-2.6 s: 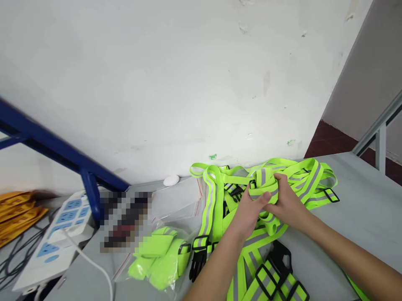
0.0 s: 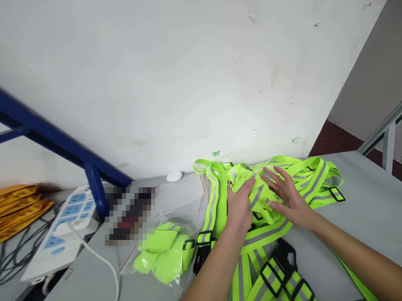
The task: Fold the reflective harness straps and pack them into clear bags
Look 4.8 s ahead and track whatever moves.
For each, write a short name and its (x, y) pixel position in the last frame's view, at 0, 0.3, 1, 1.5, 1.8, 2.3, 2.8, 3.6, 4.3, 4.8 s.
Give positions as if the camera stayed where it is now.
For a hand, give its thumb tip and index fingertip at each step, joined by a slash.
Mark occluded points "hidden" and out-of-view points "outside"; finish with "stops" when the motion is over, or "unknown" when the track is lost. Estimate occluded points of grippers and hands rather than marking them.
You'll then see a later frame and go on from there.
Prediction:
folded neon reflective harness: (254, 191) (252, 191) (251, 188) (260, 190) (256, 200) (265, 203) (269, 204) (268, 187) (266, 194) (267, 192)
left hand: (255, 177)/(240, 173) (248, 175)/(242, 172) (253, 178)/(234, 171) (250, 177)/(240, 175) (234, 177)/(256, 180) (261, 204)/(266, 193) (272, 205)/(272, 204) (257, 187)/(253, 174) (248, 183)/(254, 191) (229, 179)/(232, 185)
right hand: (271, 202)/(273, 168) (264, 213)/(260, 193) (261, 211)/(258, 198) (265, 196)/(265, 184) (265, 206)/(262, 195) (263, 201)/(266, 186) unknown

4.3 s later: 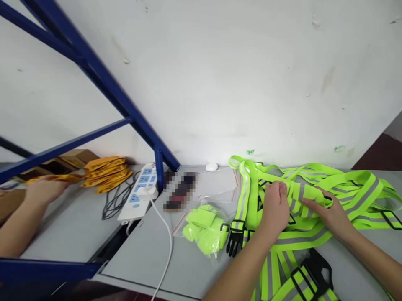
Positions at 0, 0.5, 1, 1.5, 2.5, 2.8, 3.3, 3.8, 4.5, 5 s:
folded neon reflective harness: (300, 197) (301, 195) (291, 190) (300, 177) (303, 197) (301, 192) (301, 192) (298, 196) (288, 196) (292, 190)
clear zip bag: (217, 185) (217, 185) (221, 187) (242, 177) (260, 170) (259, 171) (263, 178) (261, 177) (260, 179) (261, 182)
left hand: (283, 183)/(287, 192) (264, 175)/(264, 182) (237, 179)/(233, 175) (264, 187)/(263, 193) (280, 195)/(279, 199) (284, 198)/(284, 200) (285, 194)/(284, 195) (282, 193)/(283, 200) (271, 195)/(274, 214) (279, 201)/(278, 215)
right hand: (301, 197)/(303, 196) (304, 199)/(301, 191) (294, 195)/(299, 184) (302, 177)/(309, 171) (302, 190)/(298, 189) (306, 190)/(301, 184) (301, 198)/(300, 193) (302, 207)/(296, 191) (302, 208)/(285, 199) (310, 203)/(288, 193)

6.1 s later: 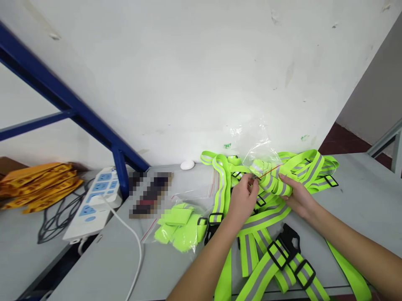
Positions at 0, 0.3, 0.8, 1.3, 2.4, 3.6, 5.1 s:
clear zip bag: (252, 148) (253, 150) (255, 152) (253, 153) (253, 157) (237, 173) (250, 170)
left hand: (257, 181)/(257, 181) (258, 181)/(256, 183) (256, 176)/(253, 184) (260, 179)/(254, 185) (259, 181)/(255, 188) (268, 196)/(259, 212) (272, 189)/(273, 192)
right hand: (279, 174)/(274, 171) (278, 175)/(273, 172) (279, 176)/(273, 174) (277, 176)/(272, 175) (278, 175)/(274, 175) (277, 178)/(277, 171) (283, 181)/(285, 172)

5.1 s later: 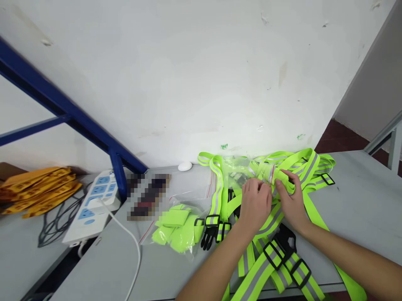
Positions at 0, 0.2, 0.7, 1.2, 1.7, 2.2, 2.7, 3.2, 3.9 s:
folded neon reflective harness: (271, 176) (270, 177) (263, 172) (255, 174) (252, 172) (248, 173) (247, 172) (251, 179) (254, 175)
clear zip bag: (246, 171) (245, 171) (251, 166) (249, 168) (251, 171) (248, 172) (248, 172) (251, 178) (254, 175)
left hand: (268, 189)/(269, 192) (265, 187)/(266, 191) (264, 186)/(264, 195) (254, 187)/(253, 193) (258, 190)/(255, 197) (250, 190)/(247, 171) (259, 195)/(256, 179) (247, 187)/(252, 185) (255, 193)/(260, 174)
right hand: (278, 181)/(281, 172) (275, 186)/(277, 175) (278, 188)/(263, 180) (264, 192)/(255, 180) (267, 184)/(260, 182) (270, 185)/(264, 183) (264, 184)/(265, 189) (259, 196)/(263, 203) (263, 193)/(267, 199)

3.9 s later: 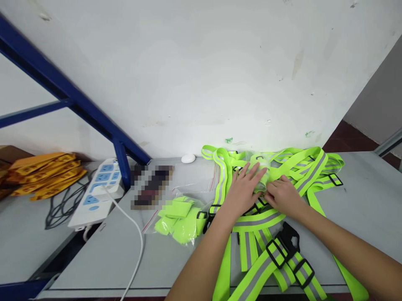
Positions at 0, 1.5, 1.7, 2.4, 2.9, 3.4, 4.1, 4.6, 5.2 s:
folded neon reflective harness: (259, 171) (259, 171) (257, 170) (245, 171) (245, 168) (266, 194) (270, 205) (249, 162) (246, 152)
clear zip bag: (259, 171) (259, 171) (257, 171) (245, 171) (245, 167) (266, 189) (270, 203) (249, 160) (246, 150)
pile of neon reflective harnesses: (270, 218) (270, 218) (270, 218) (270, 218) (270, 218) (270, 218) (270, 218) (272, 211) (269, 179)
left hand: (258, 189)/(265, 170) (248, 187)/(251, 188) (258, 191)/(258, 192) (237, 174)/(231, 174) (232, 168)/(235, 166) (264, 181)/(265, 168) (270, 187)/(261, 191) (241, 152)/(240, 153) (233, 142)/(235, 141)
right hand: (266, 190)/(270, 196) (259, 197)/(262, 181) (266, 180)/(267, 181) (257, 192)/(255, 181) (262, 171)/(267, 173) (269, 163)/(274, 166) (275, 185)/(274, 180) (259, 242)/(251, 204) (263, 173)/(251, 165)

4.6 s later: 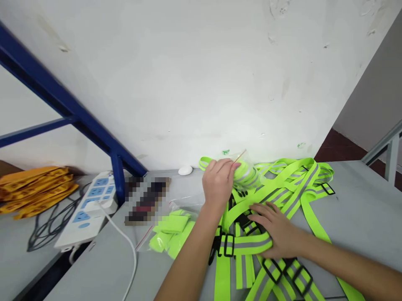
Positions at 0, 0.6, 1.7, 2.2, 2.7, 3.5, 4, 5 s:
folded neon reflective harness: (246, 175) (243, 165) (263, 188) (265, 179) (272, 180) (272, 185) (274, 183) (266, 188)
clear zip bag: (246, 172) (243, 163) (265, 187) (265, 180) (274, 179) (272, 185) (274, 183) (266, 188)
pile of neon reflective harnesses: (270, 222) (267, 190) (268, 208) stops
left hand: (238, 165)/(237, 166) (231, 156)/(233, 155) (270, 193)/(270, 192) (268, 198)/(266, 201) (266, 191)/(270, 186) (268, 195)/(272, 198) (266, 194)/(270, 198) (253, 185)/(248, 190)
right hand: (258, 256)/(248, 216) (260, 184)/(248, 176) (281, 189)/(276, 189) (276, 195)/(270, 198) (295, 178)/(295, 182) (274, 194)/(277, 192) (276, 190)/(278, 185) (282, 187)/(281, 188)

